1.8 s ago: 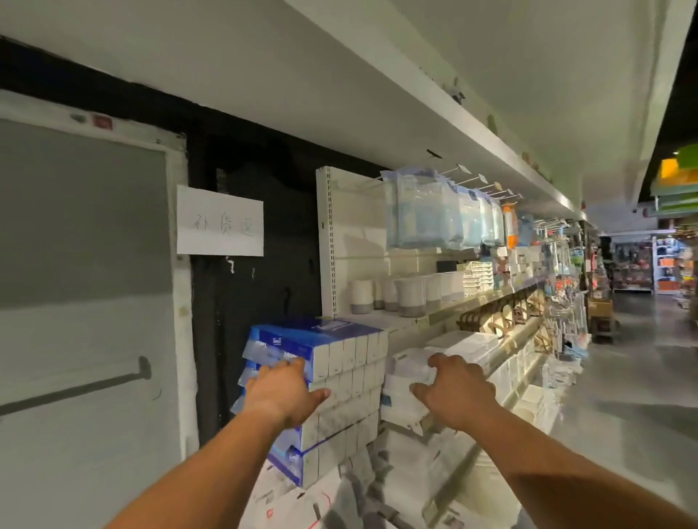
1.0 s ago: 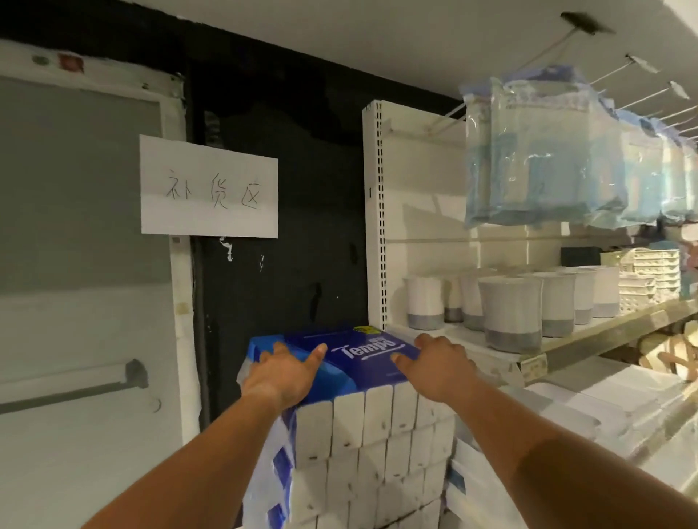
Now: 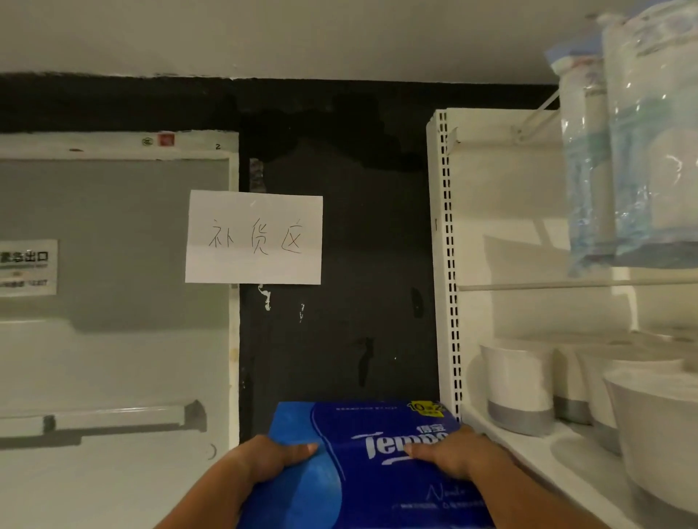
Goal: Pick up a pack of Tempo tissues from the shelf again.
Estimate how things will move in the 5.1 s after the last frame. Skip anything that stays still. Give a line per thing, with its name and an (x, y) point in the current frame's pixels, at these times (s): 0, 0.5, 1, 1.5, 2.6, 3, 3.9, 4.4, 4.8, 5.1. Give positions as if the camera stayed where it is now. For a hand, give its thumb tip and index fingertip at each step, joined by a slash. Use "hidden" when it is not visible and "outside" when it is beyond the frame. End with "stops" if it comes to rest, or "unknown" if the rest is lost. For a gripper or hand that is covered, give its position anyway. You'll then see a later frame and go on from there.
blue Tempo tissue pack: (365, 467) (366, 467) (378, 522) (368, 486) hidden hidden hidden hidden hidden hidden
left hand: (324, 451)/(300, 464) (332, 449)/(305, 452) (333, 477)/(283, 486) (314, 440)/(227, 391) unknown
right hand: (399, 441)/(450, 433) (411, 436)/(448, 440) (425, 496)/(483, 476) (413, 452)/(482, 409) unknown

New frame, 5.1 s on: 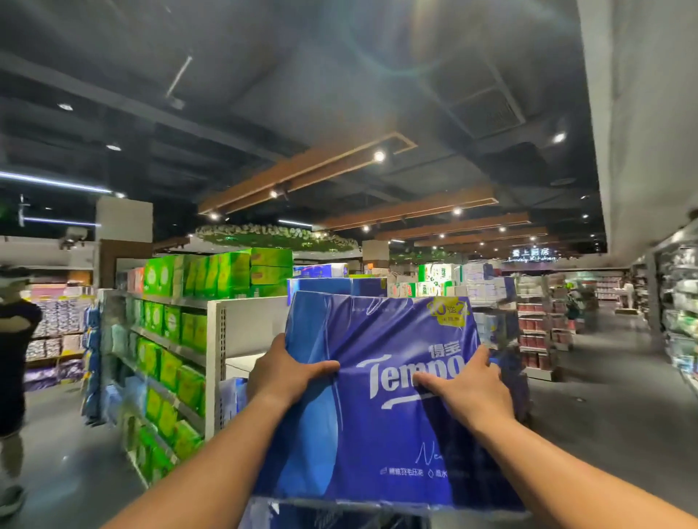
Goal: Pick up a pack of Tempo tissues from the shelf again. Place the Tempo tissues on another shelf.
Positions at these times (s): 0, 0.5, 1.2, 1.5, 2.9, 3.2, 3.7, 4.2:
blue Tempo tissue pack: (384, 399) (336, 338) (284, 307) (274, 315) (259, 317) stops
left hand: (342, 362)/(302, 343) (313, 317)/(281, 311) (272, 299)/(243, 282) (262, 307)/(234, 292) (250, 317)/(223, 303) (256, 328)/(231, 312) (320, 365)/(285, 353) (374, 420)/(331, 412)
right hand: (413, 371)/(484, 347) (355, 320)/(394, 307) (303, 300)/(331, 285) (291, 307)/(313, 293) (287, 313)/(301, 302) (293, 319)/(303, 312) (354, 356)/(354, 349) (373, 411)/(357, 399)

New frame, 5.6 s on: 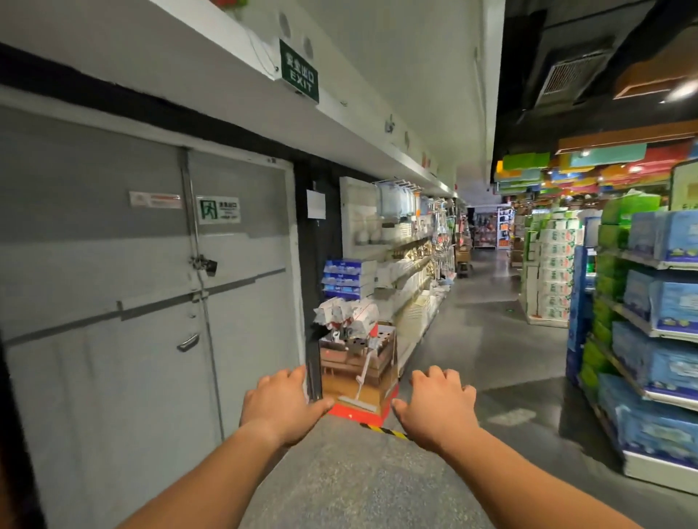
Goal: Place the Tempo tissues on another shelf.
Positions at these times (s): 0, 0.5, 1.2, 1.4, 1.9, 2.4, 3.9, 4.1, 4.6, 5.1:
blue Tempo tissue pack: (349, 267) (349, 267) (349, 267) (349, 267) (349, 267) (349, 267) (352, 265) (353, 265) (363, 246) (381, 241)
left hand: (333, 395)/(302, 365) (288, 398)/(263, 366) (369, 309)/(346, 305) (381, 279)/(362, 280) (382, 267)/(374, 270) (391, 259)/(378, 264) (349, 259)/(335, 264) (352, 259)/(336, 265) (365, 245)/(352, 238) (391, 244)/(398, 228)
right hand: (394, 395)/(411, 384) (357, 401)/(378, 387) (399, 317)/(412, 318) (409, 289)/(418, 290) (410, 271)/(416, 272) (408, 264)/(411, 264) (355, 259)/(355, 259) (357, 258)/(355, 259) (364, 242)/(360, 236) (381, 244)/(373, 235)

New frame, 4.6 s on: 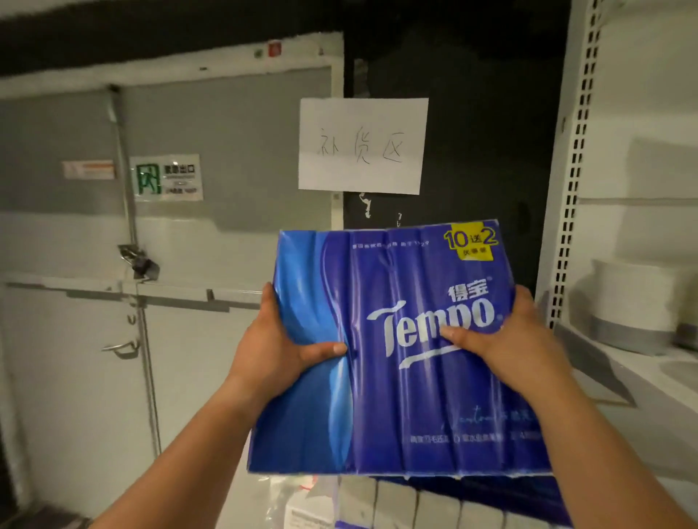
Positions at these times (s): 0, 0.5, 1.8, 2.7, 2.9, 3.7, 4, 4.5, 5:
blue Tempo tissue pack: (395, 351) outside hidden hidden hidden hidden hidden hidden hidden
right hand: (438, 329)/(498, 289) (29, 415)/(201, 307) unknown

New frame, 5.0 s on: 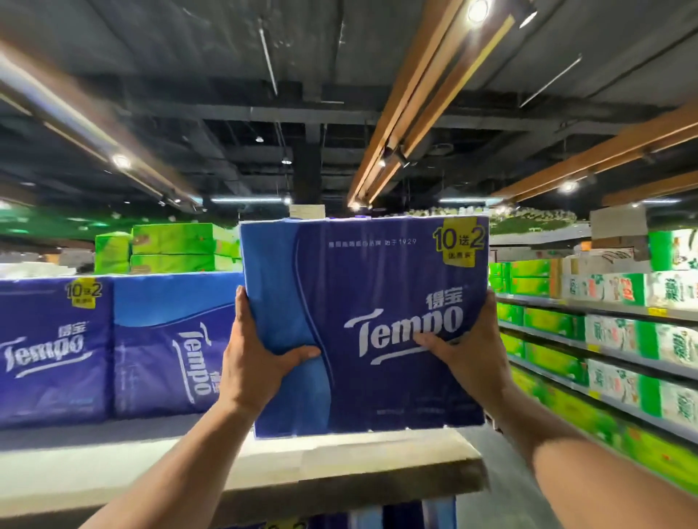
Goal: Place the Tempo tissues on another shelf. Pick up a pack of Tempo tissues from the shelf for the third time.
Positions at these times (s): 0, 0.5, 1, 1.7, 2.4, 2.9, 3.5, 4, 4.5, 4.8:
blue Tempo tissue pack: (366, 325) (368, 331) (366, 330) (378, 348) hidden hidden hidden hidden hidden hidden
left hand: (318, 349)/(240, 285) (320, 361)/(265, 314) (324, 355)/(267, 314) outside unknown
right hand: (417, 337)/(464, 290) (392, 346)/(436, 308) (389, 342)/(429, 310) outside/(241, 473) unknown

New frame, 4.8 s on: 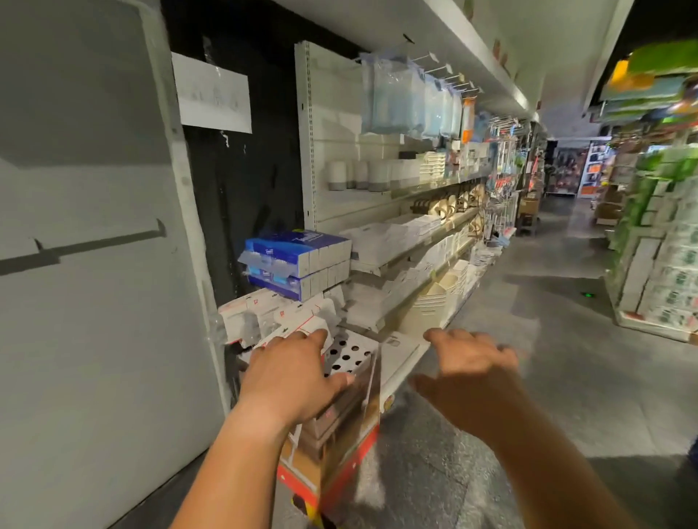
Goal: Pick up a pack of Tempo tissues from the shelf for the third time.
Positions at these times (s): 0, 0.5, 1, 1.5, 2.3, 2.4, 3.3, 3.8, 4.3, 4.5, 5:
blue Tempo tissue pack: (297, 252) (297, 252) (297, 252) (297, 252) (297, 252) (304, 263) (314, 236) (356, 234) (399, 270) (428, 295) (558, 370)
left hand: (356, 370)/(328, 330) (357, 262)/(339, 248) (332, 238)/(313, 235) (295, 232)/(276, 236) (289, 233)/(264, 233) (280, 229)/(255, 237) (293, 197)/(276, 203) (347, 197)/(323, 196) (404, 229)/(380, 234) (442, 250)/(430, 257) (648, 301)/outside
right hand: (406, 366)/(422, 341) (385, 263)/(390, 250) (348, 239)/(348, 233) (319, 233)/(320, 225) (308, 231)/(311, 226) (301, 228)/(303, 223) (310, 196)/(314, 198) (356, 191)/(350, 189) (393, 215)/(375, 217) (416, 230)/(390, 234) (526, 278)/(482, 286)

